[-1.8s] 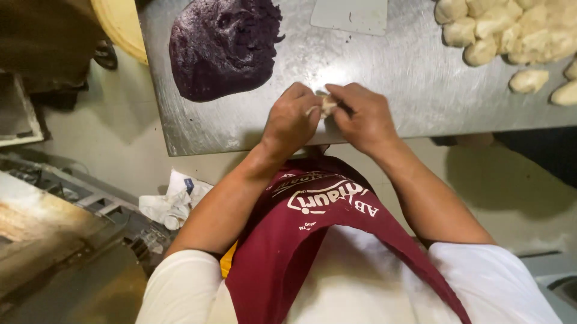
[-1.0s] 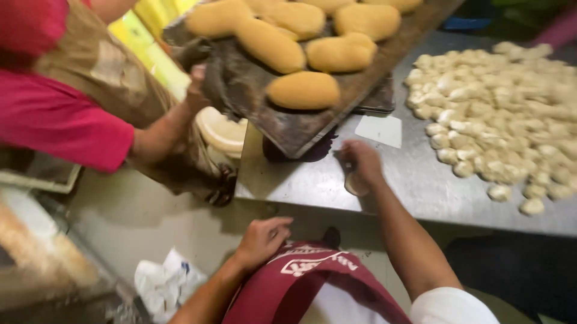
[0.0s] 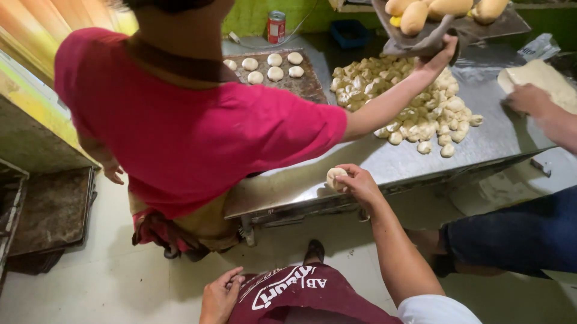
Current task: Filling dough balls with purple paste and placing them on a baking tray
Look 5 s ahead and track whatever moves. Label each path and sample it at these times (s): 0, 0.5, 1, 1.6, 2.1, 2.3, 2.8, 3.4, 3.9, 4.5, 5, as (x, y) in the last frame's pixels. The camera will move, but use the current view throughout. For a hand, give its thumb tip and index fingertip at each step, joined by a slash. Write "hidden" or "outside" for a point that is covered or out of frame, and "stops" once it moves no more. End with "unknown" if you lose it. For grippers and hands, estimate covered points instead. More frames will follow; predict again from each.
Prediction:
filled dough ball: (336, 178) (346, 176) (326, 168) (268, 102) (273, 102) stops
filled dough ball: hidden hidden hidden hidden hidden (381, 58) (354, 105) (323, 161) (279, 195) (350, 184) (416, 222)
left hand: (241, 278)/(242, 269) (243, 287)/(247, 278) (247, 274)/(246, 266) (258, 246)/(252, 245) (254, 224)/(249, 225) (263, 216)/(260, 215) (314, 202)/(315, 202) (319, 174)/(309, 167) (277, 201)/(275, 202) (345, 190)/(341, 181) (407, 221)/(395, 207)
right hand: (336, 179)/(334, 170) (351, 181)/(347, 170) (332, 166)/(325, 156) (280, 104)/(275, 98) (345, 72)/(342, 74) (371, 72)/(374, 72) (320, 140)/(321, 130) (310, 146)/(306, 133) (301, 130)/(297, 128) (357, 183)/(349, 173) (412, 214)/(409, 210)

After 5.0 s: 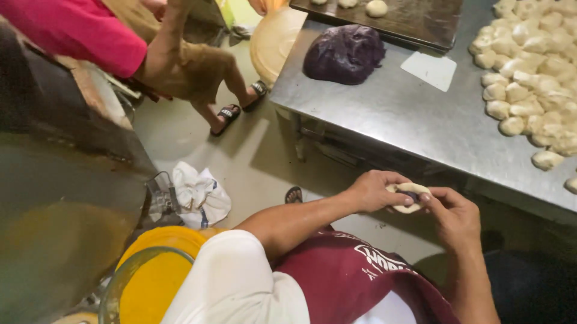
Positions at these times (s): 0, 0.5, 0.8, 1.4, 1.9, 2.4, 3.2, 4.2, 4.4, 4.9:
filled dough ball: (408, 197) (415, 143) (412, 131) (410, 132) (411, 139) (399, 12) (401, 16) stops
filled dough ball: hidden hidden hidden hidden hidden hidden (567, 36) (356, 107) (323, 104) (373, 83)
left hand: (409, 198)/(411, 180) (413, 146)/(416, 133) (411, 129)/(411, 131) (405, 124)/(408, 105) (299, 164)/(301, 154) (328, 124)/(334, 124) (351, 92)/(357, 93) (358, 107)/(358, 101) (326, 97)/(325, 98) (371, 75)/(374, 75)
right hand: (422, 196)/(422, 191) (424, 144)/(426, 137) (418, 132)/(418, 123) (425, 95)/(423, 89) (414, 133)/(417, 132) (416, 19)/(411, 8) (568, 39)/outside (370, 66)/(372, 51) (386, 54)/(383, 46) (386, 81)/(383, 59)

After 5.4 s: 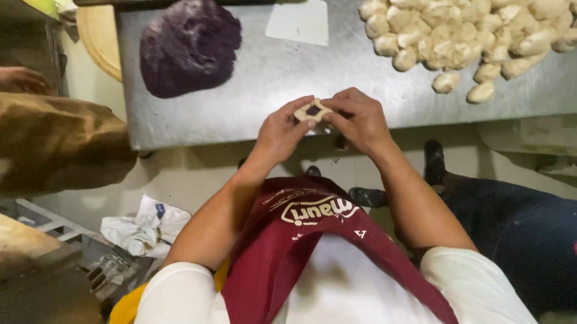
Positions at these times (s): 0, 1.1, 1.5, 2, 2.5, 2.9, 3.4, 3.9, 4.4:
filled dough ball: (313, 112) (325, 116) (279, 92) (332, 94) outside stops
left hand: (314, 127)/(308, 97) (318, 118)/(316, 95) (284, 103)/(273, 85) (222, 148)/(219, 138) outside outside outside outside outside
right hand: (326, 116)/(322, 102) (335, 114)/(332, 110) (289, 92)/(283, 76) (338, 99)/(332, 84) outside outside outside outside outside

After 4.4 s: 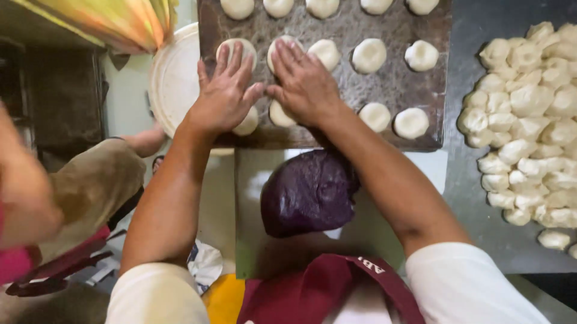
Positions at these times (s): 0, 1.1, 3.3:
left hand: (268, 91)/(256, 56) outside unknown
right hand: (269, 93)/(274, 55) outside unknown

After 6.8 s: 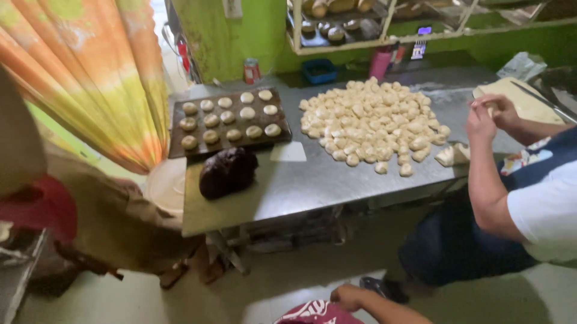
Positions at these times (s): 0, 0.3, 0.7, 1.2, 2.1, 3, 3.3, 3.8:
right hand: (331, 307)/(332, 305) (384, 313)/(384, 311) outside (368, 317)/(370, 318) (261, 139)/(265, 126) (226, 140)/(227, 130) (215, 127)/(216, 127) (225, 102)/(228, 103)

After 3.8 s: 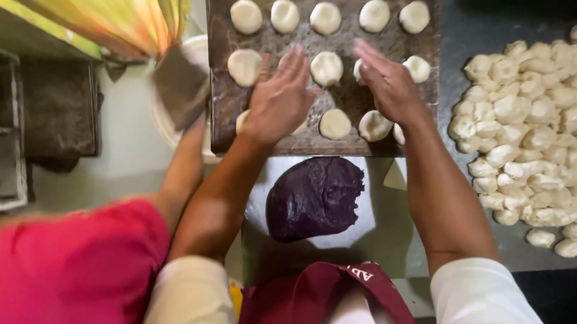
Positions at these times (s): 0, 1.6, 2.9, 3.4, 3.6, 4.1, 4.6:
green utility knife: hidden hidden hidden hidden hidden (560, 148) (412, 261)
left hand: (315, 88)/(304, 56) (271, 30)/outside (441, 10)/outside (445, 154)/(442, 133) (446, 191)/(445, 173) (479, 236)/(466, 199) (425, 285)/(428, 270)
right hand: (359, 65)/(355, 49) (396, 33)/(415, 5) unknown

